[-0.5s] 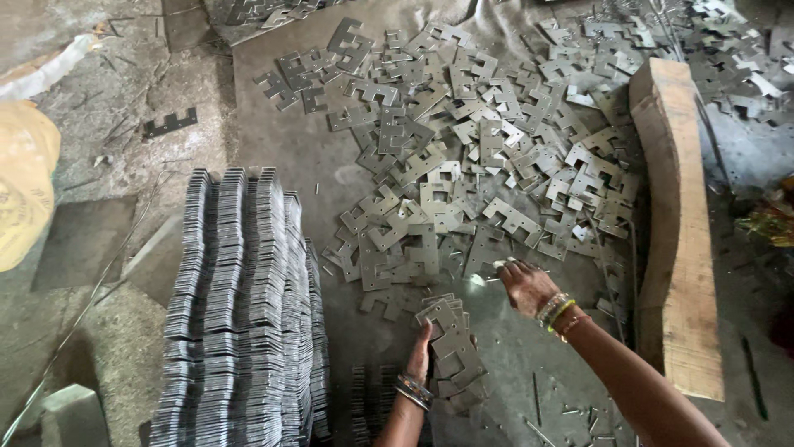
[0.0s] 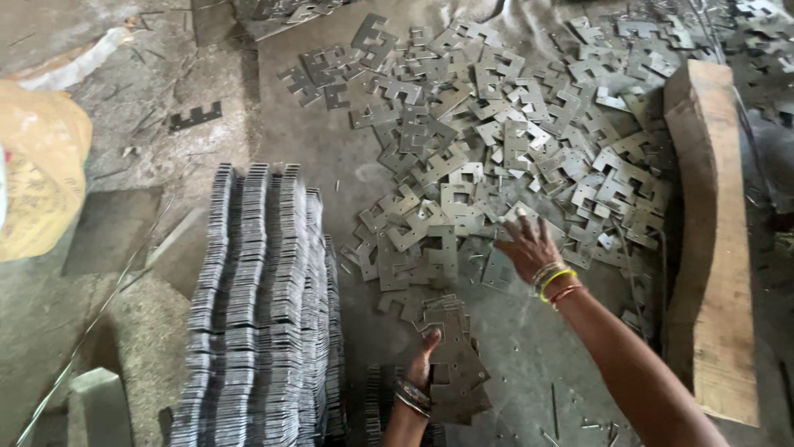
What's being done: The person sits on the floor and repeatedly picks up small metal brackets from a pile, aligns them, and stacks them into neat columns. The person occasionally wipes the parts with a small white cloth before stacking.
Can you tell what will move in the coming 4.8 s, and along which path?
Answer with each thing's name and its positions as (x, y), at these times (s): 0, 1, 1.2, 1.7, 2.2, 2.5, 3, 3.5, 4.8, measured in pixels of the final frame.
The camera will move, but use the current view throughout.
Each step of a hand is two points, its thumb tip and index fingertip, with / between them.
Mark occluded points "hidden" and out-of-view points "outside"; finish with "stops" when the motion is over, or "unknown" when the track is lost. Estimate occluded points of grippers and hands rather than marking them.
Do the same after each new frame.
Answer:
bunch of notched metal brackets: (453, 360) (429, 363) (411, 369) (412, 375) (432, 374) (427, 375) (445, 384) (461, 381) (478, 382)
notched metal bracket: (404, 304) (404, 304) (404, 304) (404, 304) (404, 304) (482, 372) hidden hidden hidden
notched metal bracket: hidden hidden hidden hidden hidden (583, 333) (583, 333) (583, 333) (531, 355)
left hand: (432, 329)/(462, 329) (405, 347)/(437, 339) (393, 350)/(417, 341) (390, 359)/(411, 349) (403, 359)/(429, 344) (396, 361)/(436, 355) (420, 349)/(453, 346) (445, 354)/(470, 355) (460, 349)/(488, 352)
right hand: (517, 254)/(494, 241) (468, 296)/(466, 256) (393, 277)/(386, 236) (423, 290)/(415, 249) (530, 334)/(531, 312) (479, 360)/(503, 326) (526, 359)/(524, 341) (579, 329)/(606, 312) (561, 344)/(560, 316)

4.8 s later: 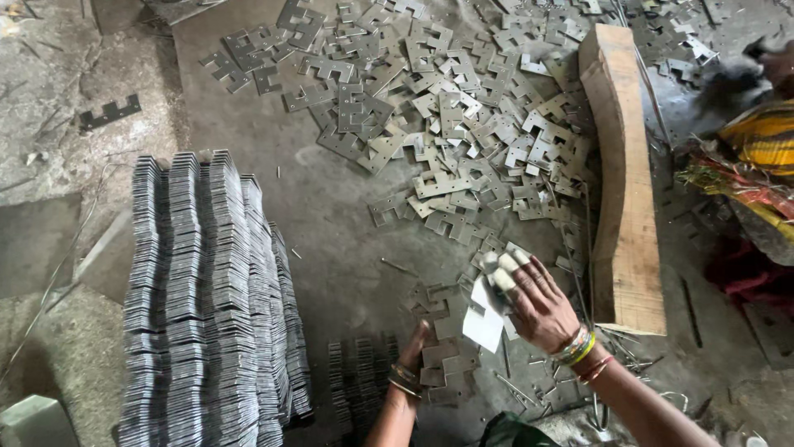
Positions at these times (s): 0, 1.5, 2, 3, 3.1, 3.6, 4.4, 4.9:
bunch of notched metal brackets: (443, 348) (425, 343) (440, 293) (407, 296) (404, 300) (406, 290) (402, 290) (381, 282)
left hand: (423, 320)/(450, 319) (419, 320)/(429, 308) (412, 316)/(414, 294) (383, 270)/(381, 262) (386, 270)/(378, 262) (385, 268)/(370, 249) (389, 292)/(375, 294) (386, 326)/(366, 319)
right hand: (512, 298)/(508, 273) (456, 314)/(453, 282) (428, 317)/(449, 259) (415, 320)/(416, 261) (413, 324)/(409, 261) (415, 309)/(416, 258) (421, 312)/(416, 261) (393, 307)/(395, 256)

